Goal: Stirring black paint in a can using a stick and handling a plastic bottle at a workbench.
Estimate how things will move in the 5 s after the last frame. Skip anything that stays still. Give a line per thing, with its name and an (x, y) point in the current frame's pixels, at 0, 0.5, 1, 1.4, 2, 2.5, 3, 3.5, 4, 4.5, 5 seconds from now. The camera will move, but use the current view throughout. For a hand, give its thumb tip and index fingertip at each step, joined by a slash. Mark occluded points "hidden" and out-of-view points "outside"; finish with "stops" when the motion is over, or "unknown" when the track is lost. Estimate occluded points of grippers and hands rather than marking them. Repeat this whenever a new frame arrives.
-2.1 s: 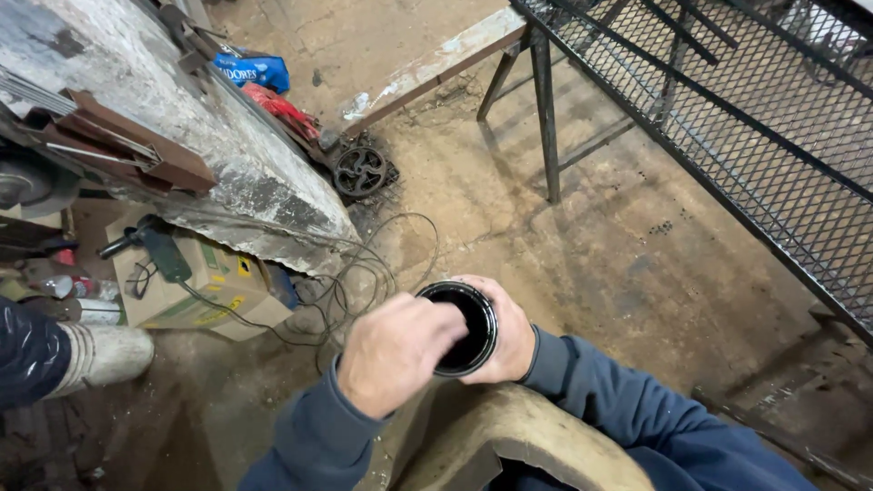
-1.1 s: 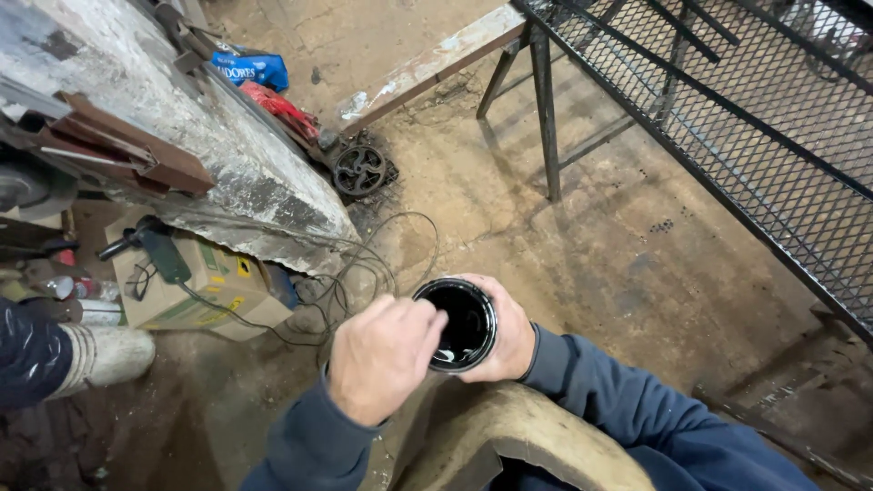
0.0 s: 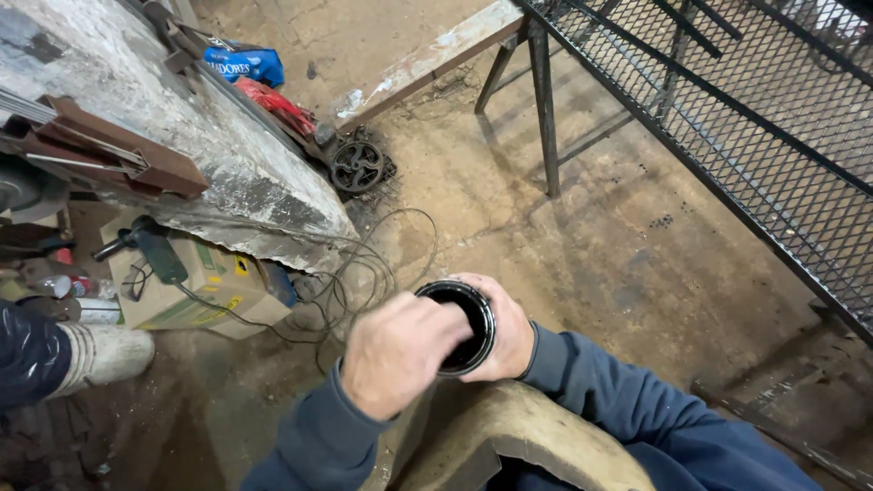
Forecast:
left hand: (459, 340)/(463, 329) (461, 343)/(460, 334) (447, 329)/(449, 320) (458, 343)/(458, 334) (443, 312)/(438, 305) (459, 327)/(454, 320) (456, 335)/(450, 329) (455, 351)/(453, 339) (460, 333)/(456, 321) (455, 336)/(451, 326) (460, 351)/(457, 343)

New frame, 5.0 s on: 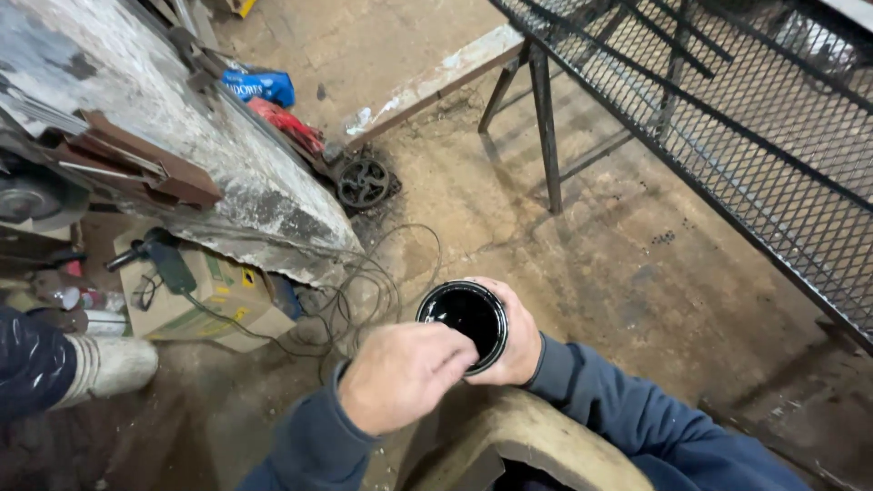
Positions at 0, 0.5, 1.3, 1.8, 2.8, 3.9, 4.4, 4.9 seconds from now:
paint-coated stirring stick: hidden hidden (451, 321) (455, 340) (333, 350) (320, 352) stops
left hand: (465, 350)/(462, 343) (461, 341)/(459, 328) (448, 332)/(442, 329) (439, 340)/(436, 328) (199, 444)/(224, 384) (183, 433)/(205, 376) (196, 428)/(204, 379) (195, 426)/(203, 384)
right hand: (460, 373)/(476, 281) (451, 375)/(474, 282) (456, 381)/(475, 280) (456, 376)/(477, 282) (450, 356)/(480, 277) (450, 364)/(480, 278) stops

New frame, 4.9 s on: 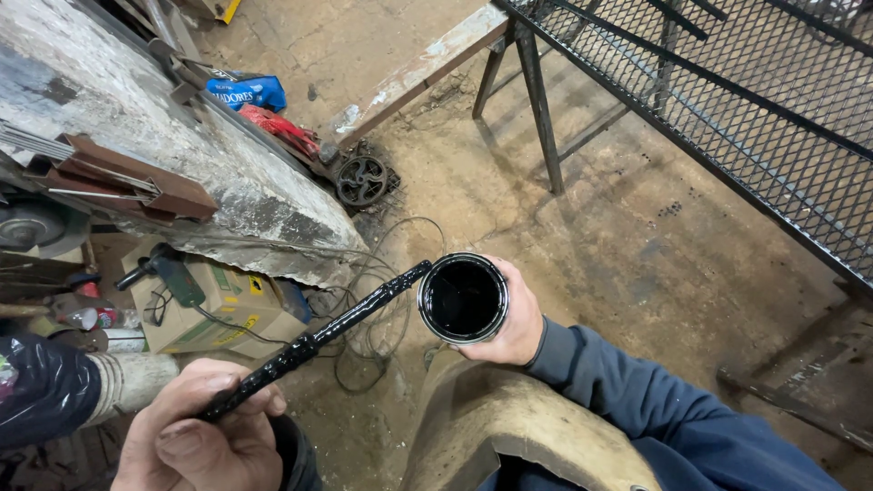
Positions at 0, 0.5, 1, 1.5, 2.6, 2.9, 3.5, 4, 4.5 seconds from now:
open can of black paint: (464, 299) (462, 298) (465, 299) (470, 299) (479, 303) (484, 304) (484, 300) (486, 303) (491, 299)
paint-coated stirring stick: (312, 342) (311, 345) (315, 344) (381, 339) hidden hidden hidden hidden hidden
left hand: (199, 419)/(204, 379) (208, 416)/(208, 376) (198, 421)/(210, 377) (289, 363)/(302, 349) (473, 301)/(471, 290) (486, 323)/(491, 313) (480, 323)/(479, 312) (488, 320)/(491, 309) (482, 296)/(473, 291)
right hand: (458, 342)/(482, 256) (456, 342)/(481, 255) (460, 341)/(482, 257) (460, 340)/(485, 255) (466, 340)/(504, 260) (461, 333)/(507, 265) (464, 334)/(506, 267) (460, 332)/(506, 267) (467, 330)/(513, 260)

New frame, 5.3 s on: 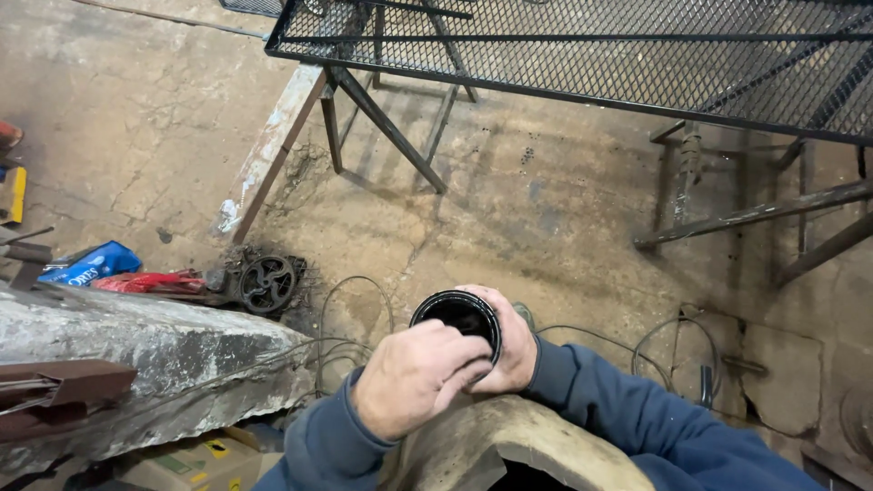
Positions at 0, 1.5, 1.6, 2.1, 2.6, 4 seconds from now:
open can of black paint: (457, 333) (454, 337) (452, 339) (457, 347) outside outside
left hand: (479, 361)/(477, 350) (446, 339)/(439, 337) (459, 356)/(449, 350) (460, 364)/(449, 373) outside unknown
right hand: (459, 382)/(467, 290) (453, 379)/(460, 290) (452, 386)/(461, 293) (460, 389)/(451, 299) outside/(370, 456) unknown

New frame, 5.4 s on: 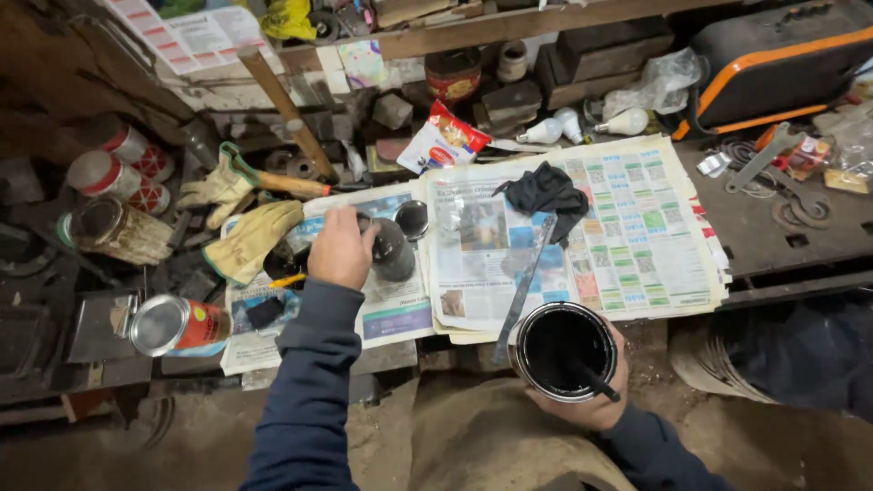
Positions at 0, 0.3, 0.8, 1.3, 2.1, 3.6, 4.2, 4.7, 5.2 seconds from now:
paint-coated stirring stick: (589, 376) (593, 380) (593, 391) (574, 374) stops
dark plastic bottle: (389, 251) (389, 251) (396, 240) (469, 263) (498, 270) (441, 242) (434, 247) stops
small dark bottle cap: (362, 222) (362, 273) hidden hidden hidden hidden hidden (386, 234) (405, 236)
left hand: (375, 224)/(355, 209) (376, 273)/(361, 271) (421, 258)/(362, 226) (452, 277)/(411, 235) (450, 287)/(475, 275) (442, 265)/(399, 215) (413, 295)/(381, 258) (398, 236)/(383, 220) (408, 243)/(405, 224)
right hand: (531, 395)/(556, 325) (531, 383)/(540, 334) (533, 388)/(572, 330) (532, 376)/(601, 315) (528, 375)/(595, 311) stops

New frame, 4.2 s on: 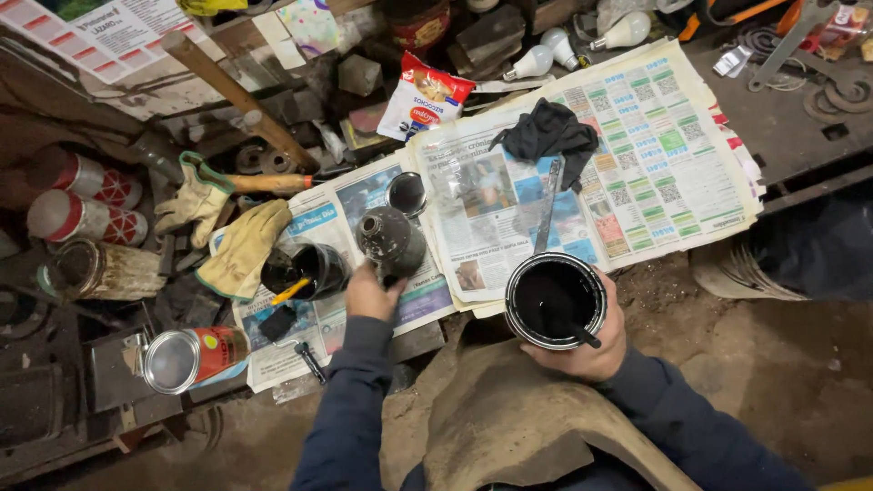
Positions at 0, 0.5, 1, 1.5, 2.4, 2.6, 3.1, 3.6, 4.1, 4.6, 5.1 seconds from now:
open can of black paint: (555, 301) (555, 303) (555, 305) (558, 305) (549, 313) (571, 324) (641, 382) (665, 454) (667, 450) (722, 490) outside
small dark bottle cap: hidden (351, 233) (374, 229) (377, 227) (376, 210) (376, 210) (376, 210) hidden hidden hidden hidden
left hand: (404, 282)/(364, 251) (367, 231)/(348, 218) (382, 235)/(374, 216) (388, 234)/(376, 215) (570, 364)/(561, 349) (560, 327)/(549, 314) (642, 378)/(647, 363) (693, 462)/(696, 446) outside outside outside
right hand: (528, 346)/(582, 264) (529, 348)/(582, 264) (529, 349)/(585, 269) (529, 348)/(584, 269) (529, 351)/(581, 283) (539, 344)/(611, 289) (590, 385)/(692, 360) (600, 455)/(732, 471) (601, 428)/(728, 482) (655, 442)/outside (685, 457)/outside

